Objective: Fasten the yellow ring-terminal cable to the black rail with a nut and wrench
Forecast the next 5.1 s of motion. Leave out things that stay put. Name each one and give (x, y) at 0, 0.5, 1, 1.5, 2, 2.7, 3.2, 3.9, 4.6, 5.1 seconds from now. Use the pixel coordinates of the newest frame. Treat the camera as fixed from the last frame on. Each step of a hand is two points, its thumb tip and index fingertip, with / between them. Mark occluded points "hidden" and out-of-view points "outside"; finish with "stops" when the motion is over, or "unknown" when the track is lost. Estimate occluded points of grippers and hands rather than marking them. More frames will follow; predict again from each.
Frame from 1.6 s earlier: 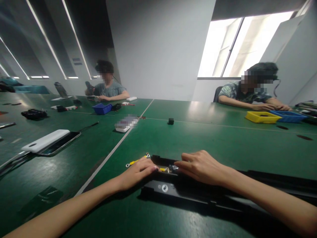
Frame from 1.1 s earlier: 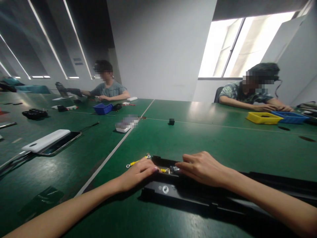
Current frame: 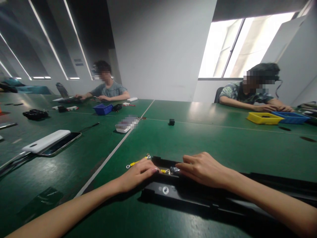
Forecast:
left hand: (157, 168)/(160, 175) (156, 168)/(160, 175) (156, 168)/(160, 175) (156, 168)/(160, 175) (157, 168)/(160, 175) (156, 168)/(160, 175) (155, 169)/(161, 174) (156, 173)/(158, 175) (155, 175)/(157, 176) (154, 174)/(157, 176)

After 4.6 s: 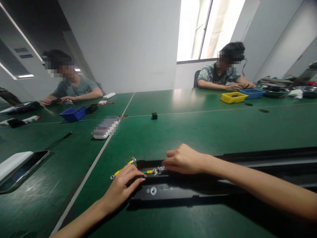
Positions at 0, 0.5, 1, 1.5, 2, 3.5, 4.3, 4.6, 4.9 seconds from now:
left hand: (142, 177)/(145, 178) (141, 178)/(145, 177) (141, 178)/(145, 177) (141, 179)/(146, 177) (141, 178)/(147, 176) (143, 177)/(149, 178) (143, 178)/(150, 176) stops

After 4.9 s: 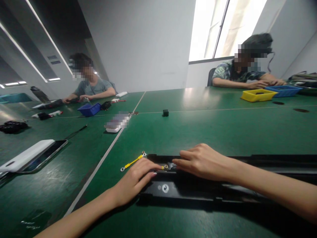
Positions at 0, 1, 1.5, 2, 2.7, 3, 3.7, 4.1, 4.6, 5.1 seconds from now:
right hand: (180, 166)/(179, 164) (178, 167)/(177, 164) (178, 167)/(177, 164) (178, 167)/(179, 165) (178, 167)/(176, 164) (179, 166)/(176, 164) (179, 167)/(171, 159) (179, 166)/(173, 155) (179, 166)/(172, 159) (179, 166)/(173, 161)

